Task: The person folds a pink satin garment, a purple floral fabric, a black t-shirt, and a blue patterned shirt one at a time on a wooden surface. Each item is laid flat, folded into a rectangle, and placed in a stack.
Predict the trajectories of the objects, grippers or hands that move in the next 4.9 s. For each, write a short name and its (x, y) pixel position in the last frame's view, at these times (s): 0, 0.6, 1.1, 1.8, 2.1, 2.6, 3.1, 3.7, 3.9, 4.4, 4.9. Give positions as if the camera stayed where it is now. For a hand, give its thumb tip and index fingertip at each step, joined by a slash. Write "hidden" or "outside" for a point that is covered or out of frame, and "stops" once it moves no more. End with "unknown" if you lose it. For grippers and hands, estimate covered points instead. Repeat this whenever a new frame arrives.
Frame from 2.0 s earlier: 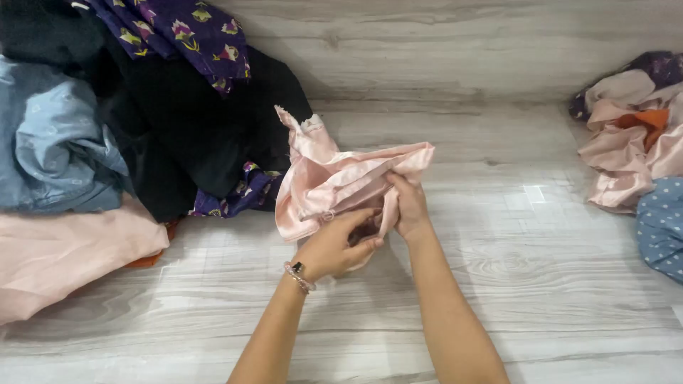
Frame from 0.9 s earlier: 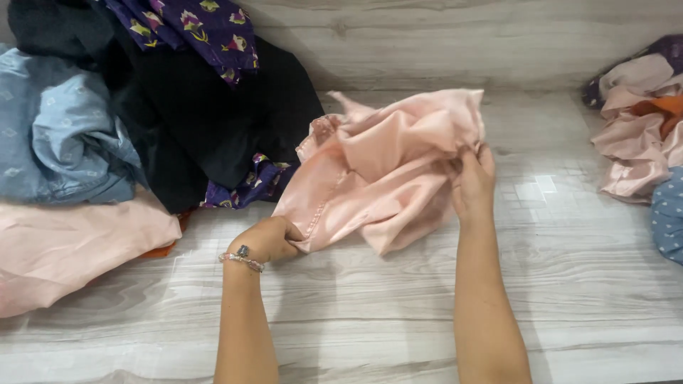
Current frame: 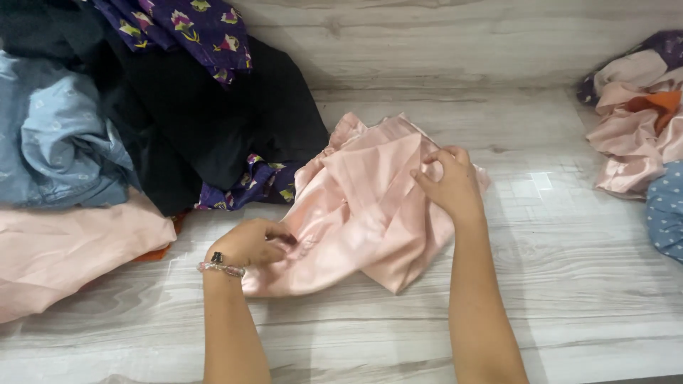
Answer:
pink satin garment: (361, 208) (366, 212) (381, 239) (385, 231) (390, 237) (393, 232) (375, 221) (356, 184) (355, 177) (363, 190) (339, 198)
left hand: (280, 250)/(291, 237) (299, 216)/(304, 193) (319, 227)/(310, 216) (290, 209)/(290, 191) (302, 206)/(317, 194) (324, 231)/(329, 207) (239, 175)/(239, 161) (215, 187)/(207, 160) (211, 172)/(205, 156) (210, 191)/(211, 183) (156, 183)/(144, 182)
right hand: (414, 174)/(428, 160) (425, 161)/(422, 153) (432, 175)/(445, 143) (391, 179)/(388, 151) (379, 214)/(369, 198) (399, 197)/(396, 152) (392, 209)/(381, 191) (385, 185)/(386, 145) (384, 194)/(376, 169) (470, 160)/(451, 139) (372, 235)/(355, 230)

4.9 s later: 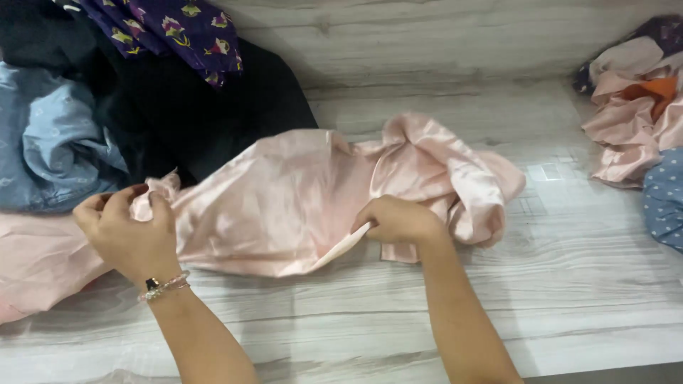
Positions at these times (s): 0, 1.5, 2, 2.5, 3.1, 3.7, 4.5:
pink satin garment: (336, 197) (295, 192) (273, 181) (296, 202) (284, 196) (282, 189) (300, 167)
left hand: (155, 189)/(143, 188) (179, 186)/(172, 178) (325, 212)/(314, 183) (287, 187)/(289, 172) (222, 169)/(225, 161) (229, 169)/(228, 159) (254, 157)/(252, 149)
right hand: (371, 233)/(354, 229) (427, 188)/(430, 166) (432, 178)/(436, 167) (419, 198)/(424, 167) (450, 179)/(455, 173) (454, 157)/(444, 155) (513, 116)/(511, 115)

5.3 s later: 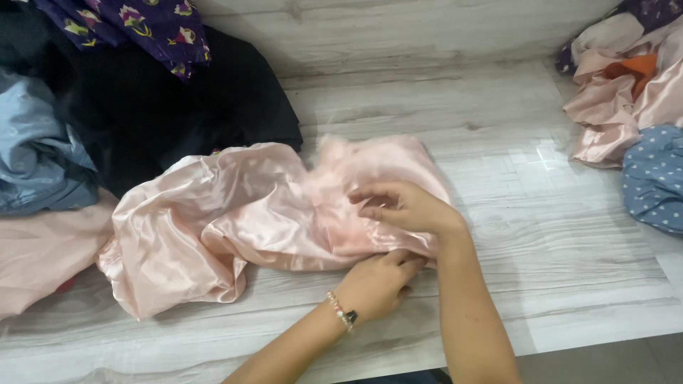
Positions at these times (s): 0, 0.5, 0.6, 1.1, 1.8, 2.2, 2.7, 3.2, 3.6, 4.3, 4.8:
pink satin garment: (275, 219) (306, 210) (312, 202) (305, 208) (316, 227) (320, 224) (313, 225) (396, 214) (393, 214) (380, 216) (376, 218)
left hand: (406, 292)/(422, 263) (300, 239)/(299, 211) (324, 256)/(318, 212) (360, 259)/(347, 211) (392, 232)/(390, 202) (414, 229)/(409, 191) (388, 246)/(383, 202) (388, 245)/(398, 223) (251, 254)/(219, 209) (247, 244)/(236, 231) (264, 278)/(260, 219)
right hand: (368, 215)/(357, 189) (410, 202)/(405, 170) (402, 185)/(406, 158) (448, 143)/(444, 145) (402, 178)/(407, 173) (445, 144)/(440, 149) (427, 144)/(416, 137) (424, 145)/(412, 135) (281, 214)/(277, 200) (298, 257)/(294, 214) (293, 255)/(296, 208)

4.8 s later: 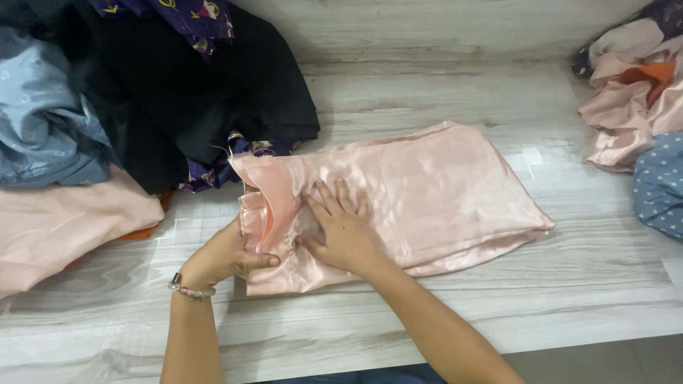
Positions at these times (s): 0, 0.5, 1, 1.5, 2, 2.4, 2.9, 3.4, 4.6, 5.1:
pink satin garment: (390, 208) (375, 213) (379, 211) (377, 212) (374, 214) (381, 212) (377, 216) (321, 213) (340, 248) (324, 255)
left hand: (277, 262)/(273, 203) (254, 235)/(238, 198) (248, 222)/(240, 198) (223, 218)/(235, 202) (218, 229)/(233, 198) (225, 204)/(229, 182) (158, 229)/(190, 178) (335, 281)/(346, 273) (295, 246)/(292, 205) (306, 254)/(303, 214)
right hand: (304, 242)/(308, 194) (452, 261)/(432, 208) (333, 289)/(320, 257) (292, 304)/(287, 261) (243, 232)/(262, 183) (263, 202)/(258, 177) (251, 209)/(252, 195) (265, 150)/(259, 130) (445, 203)/(442, 159) (356, 241)/(356, 182)

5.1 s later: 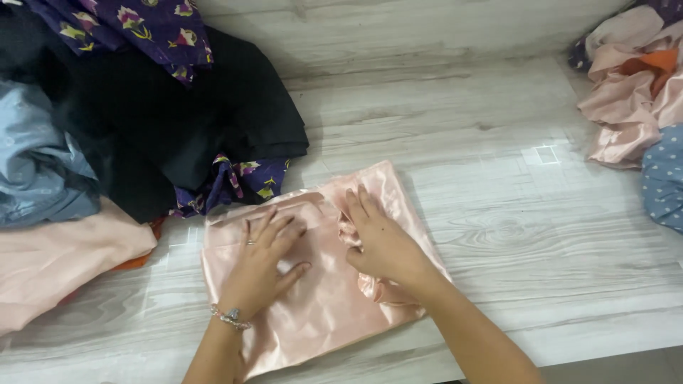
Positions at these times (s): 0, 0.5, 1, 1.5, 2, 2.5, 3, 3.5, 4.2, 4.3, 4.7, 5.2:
pink satin garment: (326, 267) (320, 270) (318, 274) (312, 276) (318, 276) (364, 284) (384, 255) (375, 235) (371, 224) (389, 219) (485, 145) (519, 92)
left hand: (308, 266)/(303, 226) (290, 265)/(281, 221) (310, 278)/(306, 236) (296, 269)/(290, 223) (214, 281)/(223, 230) (349, 236)/(359, 192) (392, 282)/(386, 236) (353, 282)/(372, 274) (321, 252)/(310, 202) (332, 242)/(322, 192) (411, 162)/(414, 115) (464, 141)/(463, 122)
right hand: (358, 251)/(355, 191) (335, 271)/(337, 212) (343, 281)/(315, 256) (346, 282)/(322, 238) (328, 292)/(326, 237) (396, 194)/(364, 193) (394, 207)/(388, 165) (405, 205)/(406, 158) (409, 204)/(413, 164) (426, 203)/(437, 159) (508, 163)/(533, 120) (518, 129)/(525, 104)

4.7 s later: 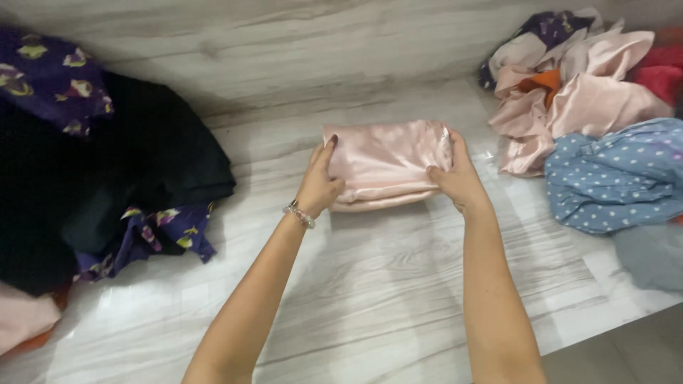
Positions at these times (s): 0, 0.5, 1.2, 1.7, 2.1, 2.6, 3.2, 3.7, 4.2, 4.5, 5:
pink satin garment: (386, 163) (418, 106) (386, 106) stops
purple floral fabric: (53, 77) (53, 77) (53, 77) (122, 134) (224, 199) (233, 216) (272, 256) (265, 268) (261, 254) (223, 247) (250, 246)
left hand: (338, 182)/(334, 136) (387, 155)/(384, 137) (171, 153)/(164, 143) (188, 191)/(178, 179) (274, 250)/(254, 229) (259, 257)/(259, 249) (207, 235)/(222, 237) (221, 248)/(223, 227) (194, 259)/(195, 244) (51, 247)/(41, 238) (137, 278)/(111, 257)
right hand: (427, 171)/(443, 128) (438, 135)/(440, 113) (224, 174)/(212, 156) (180, 135)/(199, 97) (285, 201)/(287, 173) (295, 215)/(289, 191) (303, 227)/(294, 201) (311, 246)/(286, 212) (305, 205)/(309, 170) (294, 300)/(271, 243) (346, 187)/(345, 197)

